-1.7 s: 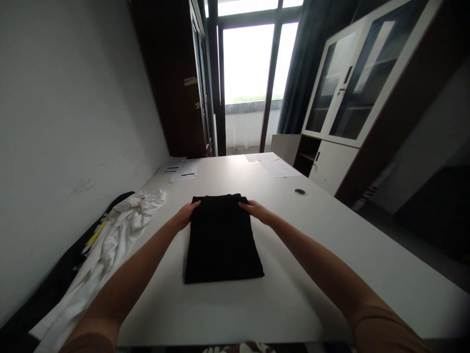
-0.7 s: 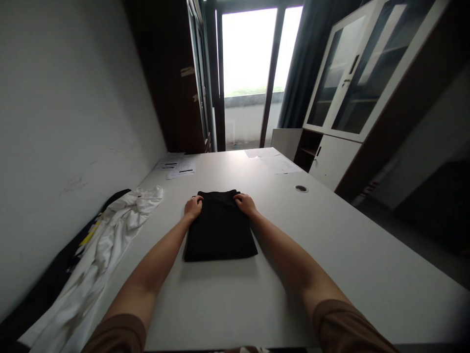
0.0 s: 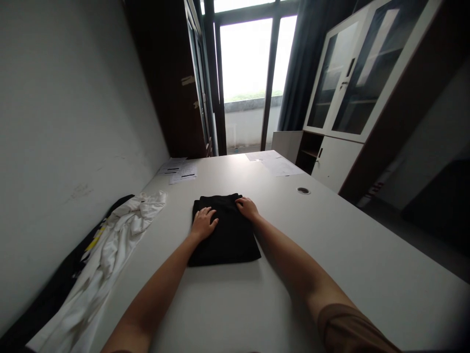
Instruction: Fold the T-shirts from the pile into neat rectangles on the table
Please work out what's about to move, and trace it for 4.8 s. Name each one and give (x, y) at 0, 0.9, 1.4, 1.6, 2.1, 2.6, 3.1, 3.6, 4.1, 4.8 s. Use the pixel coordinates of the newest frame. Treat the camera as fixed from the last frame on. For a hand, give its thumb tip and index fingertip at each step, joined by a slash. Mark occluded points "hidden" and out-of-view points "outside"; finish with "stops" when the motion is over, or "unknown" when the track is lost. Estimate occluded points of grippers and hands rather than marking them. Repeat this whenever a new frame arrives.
left hand: (216, 219)/(216, 211) (206, 219)/(203, 210) (211, 221)/(207, 212) (224, 229)/(224, 219) (239, 249)/(240, 229) (239, 272)/(248, 251) (219, 240)/(216, 226) (214, 246)/(213, 226) (218, 263)/(218, 231) (221, 269)/(222, 230)
right hand: (238, 204)/(234, 202) (222, 216)/(220, 206) (230, 209)/(231, 201) (235, 207)/(234, 200) (238, 207)/(235, 201) (236, 208)/(234, 203) (226, 229)/(224, 218) (218, 253)/(215, 230) (226, 268)/(219, 233) (229, 263)/(220, 227)

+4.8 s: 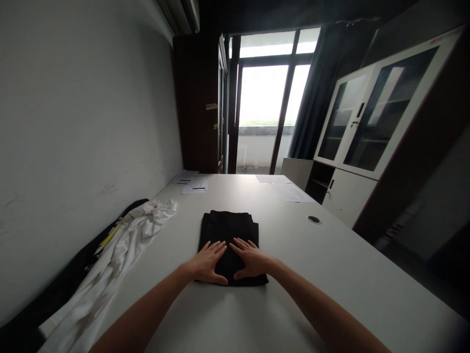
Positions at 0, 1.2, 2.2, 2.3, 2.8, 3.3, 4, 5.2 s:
left hand: (228, 287)/(231, 247) (214, 251)/(215, 233) (216, 254)/(219, 240) stops
right hand: (236, 282)/(229, 244) (235, 252)/(234, 236) (242, 242)/(242, 231) stops

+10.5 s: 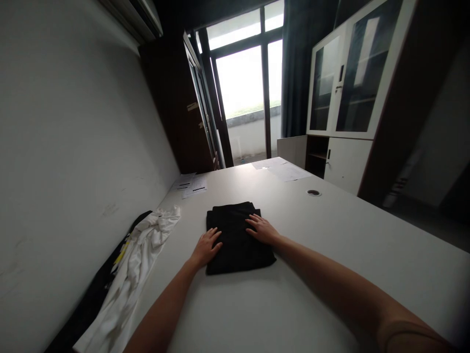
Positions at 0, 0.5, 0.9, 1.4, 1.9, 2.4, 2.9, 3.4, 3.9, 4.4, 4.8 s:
left hand: (221, 244)/(222, 232) (219, 241)/(218, 230) (217, 239)/(215, 229) (216, 240)/(215, 230) (216, 240)/(215, 230) (216, 240)/(215, 230) (218, 233)/(221, 229) (239, 219)/(237, 212) (209, 222)/(208, 218) (262, 260)/(265, 247) (279, 264)/(280, 259)
right hand: (246, 230)/(245, 220) (242, 234)/(239, 225) (244, 231)/(241, 220) (242, 234)/(240, 223) (236, 232)/(233, 221) (239, 220)/(238, 211) (250, 211)/(251, 206) (250, 212)/(249, 208) stops

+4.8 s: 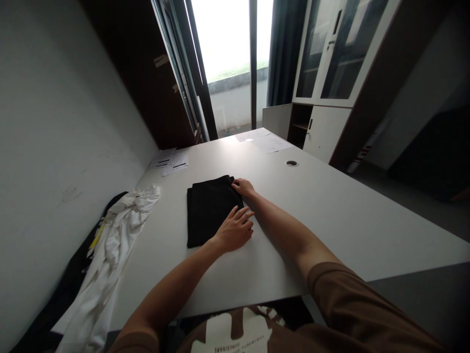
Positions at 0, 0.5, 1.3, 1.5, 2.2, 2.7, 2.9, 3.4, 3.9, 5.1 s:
left hand: (253, 232)/(255, 227) (255, 232)/(255, 230) (254, 241)/(257, 231) (250, 246)/(254, 225) (255, 255)/(260, 232) (255, 254)/(257, 230) (252, 248)/(254, 226) (215, 215)/(210, 205) (206, 211)/(201, 204) (203, 211)/(201, 204)
right hand: (232, 185)/(232, 185) (233, 185)/(232, 185) (233, 185)/(232, 185) (233, 185)/(232, 185) (232, 185)/(232, 185) (232, 186)/(232, 185) (232, 186)/(232, 185) (232, 186)/(232, 185) (235, 185)/(236, 182) (223, 194)/(228, 180)

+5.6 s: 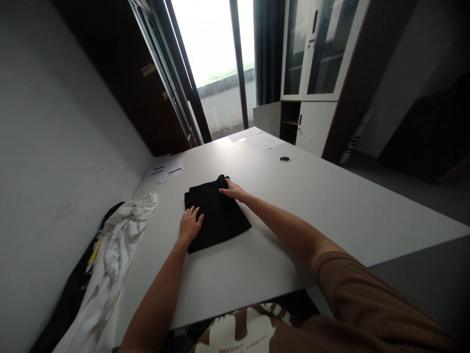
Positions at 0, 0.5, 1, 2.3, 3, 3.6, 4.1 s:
folded black T-shirt: (215, 214) (216, 213) (215, 214) (282, 173) stops
left hand: (202, 215)/(199, 208) (202, 215)/(199, 208) (202, 215)/(199, 208) (206, 217)/(206, 212) (206, 218)/(206, 212) (206, 218)/(206, 212) (187, 214)/(186, 209)
right hand: (219, 190)/(225, 179) (226, 189)/(228, 176) (225, 201)/(223, 198) (297, 164)/(301, 157) (303, 168)/(306, 164) (295, 174)/(298, 169) (279, 185)/(278, 176)

